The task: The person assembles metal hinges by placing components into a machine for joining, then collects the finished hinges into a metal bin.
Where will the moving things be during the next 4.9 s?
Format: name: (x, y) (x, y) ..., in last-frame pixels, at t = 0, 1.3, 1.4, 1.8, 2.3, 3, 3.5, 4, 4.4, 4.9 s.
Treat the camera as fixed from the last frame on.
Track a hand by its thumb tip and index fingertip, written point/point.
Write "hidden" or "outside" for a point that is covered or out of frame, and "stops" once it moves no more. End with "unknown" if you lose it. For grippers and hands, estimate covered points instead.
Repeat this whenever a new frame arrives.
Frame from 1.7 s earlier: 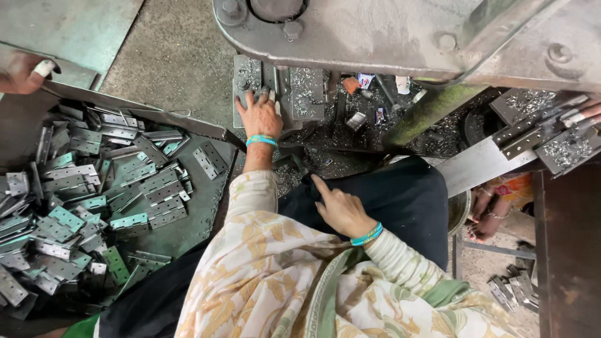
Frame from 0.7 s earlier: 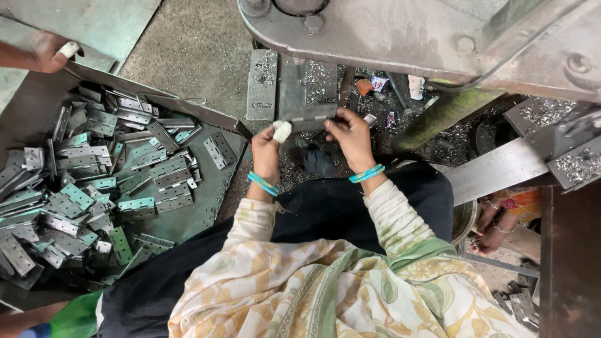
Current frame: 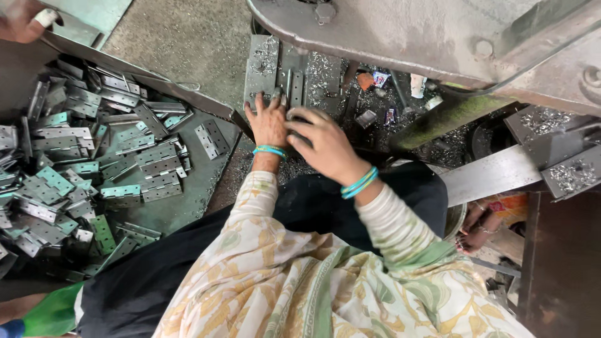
steel hinge with holes: (289, 88) (295, 78) (296, 76) (293, 67) (294, 65) hidden hidden hidden hidden hidden
steel hinge with holes: (211, 138) (211, 138) (211, 138) (211, 138) (211, 138) (211, 138) (213, 134) (205, 141) (232, 88) (290, 102)
machine lever with black handle: hidden (313, 172) (311, 182) (310, 163) (315, 167) (313, 183) (307, 165) (313, 158) (315, 158) (314, 164)
left hand: (284, 117)/(283, 100) (286, 97)/(289, 81) (287, 94)/(289, 81) (289, 94)/(288, 81) (291, 87)/(288, 76) (269, 105)/(263, 90) (223, 150)/(204, 141) (216, 144)/(197, 142) (252, 111)/(236, 96) (291, 128)/(282, 119)
right hand: (294, 140)/(289, 125) (321, 205)/(313, 179) (320, 214)/(311, 188) (319, 199)/(311, 171) (323, 200)/(314, 174) (322, 209)/(314, 185) (311, 185)/(308, 162) stops

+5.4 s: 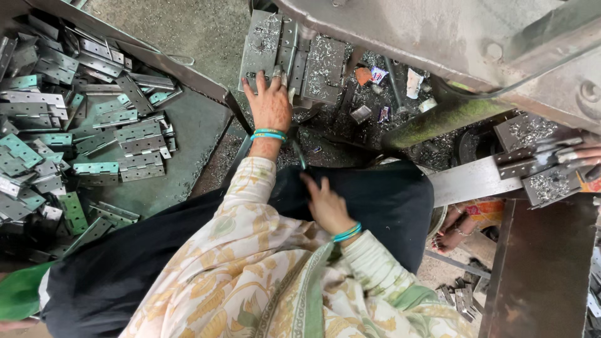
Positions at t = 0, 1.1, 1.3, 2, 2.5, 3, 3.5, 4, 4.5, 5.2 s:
steel hinge with holes: (290, 71) (292, 61) (296, 53) (295, 47) (289, 54) (288, 63) (287, 71) (293, 59) (289, 75) (286, 70)
machine lever with black handle: (304, 169) (302, 175) (306, 171) (306, 164) (322, 117) (322, 117) (322, 117) (322, 117) (322, 117) (307, 136)
left hand: (283, 95)/(281, 82) (282, 80)/(282, 72) (287, 80)/(284, 76) (284, 74)/(283, 62) (278, 93)/(277, 76) (273, 107)/(272, 93) (271, 103)/(270, 87) (271, 106)/(277, 87) (267, 114)/(272, 94) (273, 98)/(276, 80)
right hand: (310, 198)/(305, 172) (309, 203)/(301, 179) (313, 202)/(303, 178) (311, 197)/(302, 172) (350, 180)/(353, 151) outside outside outside outside (285, 145)/(289, 117)

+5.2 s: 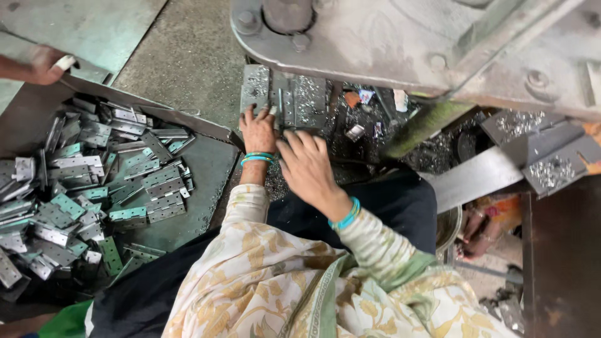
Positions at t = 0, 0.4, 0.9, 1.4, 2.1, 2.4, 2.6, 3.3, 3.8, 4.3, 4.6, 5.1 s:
steel hinge with holes: (280, 105) (282, 118) (292, 134) (286, 112) (283, 105) (286, 97) (289, 96) (286, 86) hidden hidden hidden hidden
steel hinge with holes: (165, 207) (165, 207) (165, 207) (165, 207) (165, 207) (165, 207) (165, 207) (165, 207) (165, 207) (179, 200) (187, 195) (206, 183)
steel hinge with holes: (162, 183) (162, 183) (162, 183) (162, 183) (162, 183) (162, 183) (162, 183) (162, 183) (162, 183) (162, 183) (162, 183) (189, 181)
machine lever with black handle: (300, 155) (296, 164) (313, 183) (313, 183) (308, 188) (307, 188) (310, 189) (304, 181) (303, 175) (300, 173) stops
left hand: (273, 130)/(274, 115) (281, 147)/(276, 126) (275, 143)/(271, 136) (280, 132)/(271, 118) (281, 131)/(278, 118) (285, 117)/(282, 107) (284, 119)/(283, 106) (286, 116)/(283, 105) (251, 130)/(246, 114) (176, 193)/(153, 188) (189, 196)/(166, 194) (204, 191)/(178, 197)
right hand: (280, 163)/(280, 141) (294, 188)/(295, 170) (313, 146)/(315, 128) (298, 137)/(292, 125) (310, 213)/(314, 184) (307, 207)/(310, 181) (311, 210)/(315, 182) (309, 202)/(310, 180) (305, 191)/(308, 170) (301, 181)/(304, 165) stops

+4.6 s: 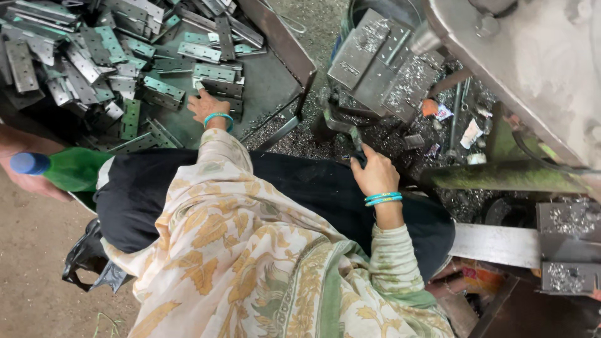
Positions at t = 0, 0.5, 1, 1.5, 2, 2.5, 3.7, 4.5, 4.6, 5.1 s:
steel hinge with holes: (224, 106) (248, 104) (256, 110) (323, 81) (387, 83) (386, 76) (389, 72) (397, 60) stops
steel hinge with holes: (222, 90) (239, 95) (248, 96) stops
machine lever with black handle: (359, 150) (358, 149) (361, 150) (363, 149) (364, 147) (358, 152) (353, 160) (351, 172) (355, 167) (349, 166)
left hand: (223, 107)/(201, 92) (238, 110)/(211, 102) (235, 111)/(210, 111) (313, 85)/(306, 65) (356, 112)/(367, 94) (365, 98)/(364, 85) (365, 91)/(371, 78) (373, 80)/(373, 70) stops
right hand: (352, 159)/(362, 143) (349, 159)/(361, 145) (351, 162)/(361, 148) (351, 164)/(362, 148) (349, 164)/(362, 147) (346, 173)/(363, 150) (344, 178)/(359, 156) (339, 186)/(352, 165) (344, 180)/(357, 159) (337, 189)/(350, 166)

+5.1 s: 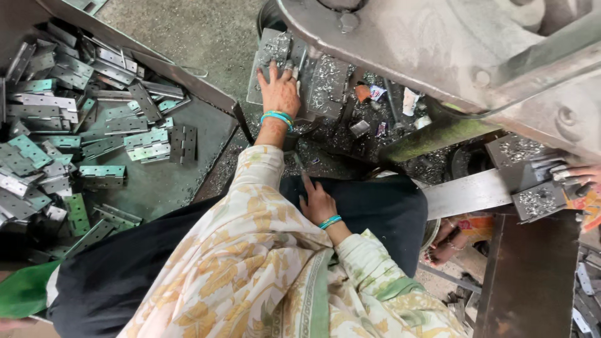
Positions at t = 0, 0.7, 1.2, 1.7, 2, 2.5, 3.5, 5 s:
steel hinge with holes: (300, 66) (297, 79) (290, 112) (310, 115) (284, 96) (294, 85) (292, 77) (297, 55)
machine lever with black handle: (303, 175) (304, 167) (302, 163) (313, 178) (313, 178) (303, 170) (303, 168) (300, 173)
left hand: (294, 90)/(294, 78) (296, 118)/(292, 92) (279, 135)/(280, 123) (287, 117)/(288, 105) (278, 107)/(266, 84) (287, 111)/(287, 97) (288, 103)/(288, 89) (289, 89)/(288, 77)
right hand: (302, 199)/(306, 173) (302, 186)/(305, 160) (299, 188)/(304, 162) (329, 118)/(335, 101) (309, 119)/(306, 105) (301, 192)/(305, 165) (301, 185)/(307, 160) (296, 195)/(301, 171)

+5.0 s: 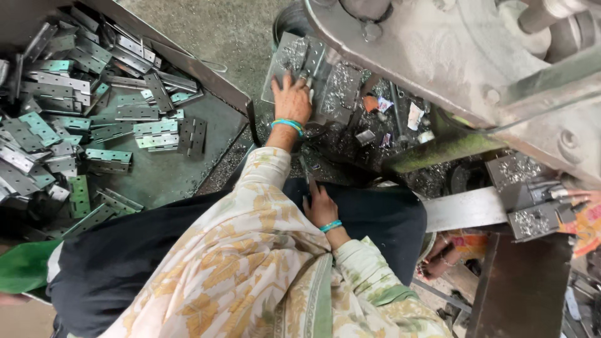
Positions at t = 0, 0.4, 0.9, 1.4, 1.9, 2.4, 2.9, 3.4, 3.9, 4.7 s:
steel hinge with holes: (192, 136) (192, 136) (195, 133) (198, 144) (192, 143) (268, 93) (315, 105) (315, 102) (311, 96) (305, 97)
machine lever with black handle: (308, 178) (310, 161) (312, 162) (314, 163) (315, 168) (315, 164) (315, 166) (315, 167) (312, 165) (309, 155)
left hand: (305, 97)/(306, 86) (216, 122)/(199, 106) (202, 151)/(189, 136) (202, 152)/(171, 146) (184, 143)/(158, 138) (259, 113)/(251, 95) (302, 138)/(312, 118) (304, 141)/(316, 119) (307, 134)/(305, 124) (298, 123)/(295, 113)
right hand: (301, 200)/(309, 177) (303, 183)/(311, 160) (307, 185)/(314, 163) (309, 186)/(316, 163) (311, 189)/(317, 165) (309, 189)/(316, 164) (306, 188)/(313, 162) (307, 188)/(314, 163) (307, 188)/(315, 163) (304, 171)/(316, 157)

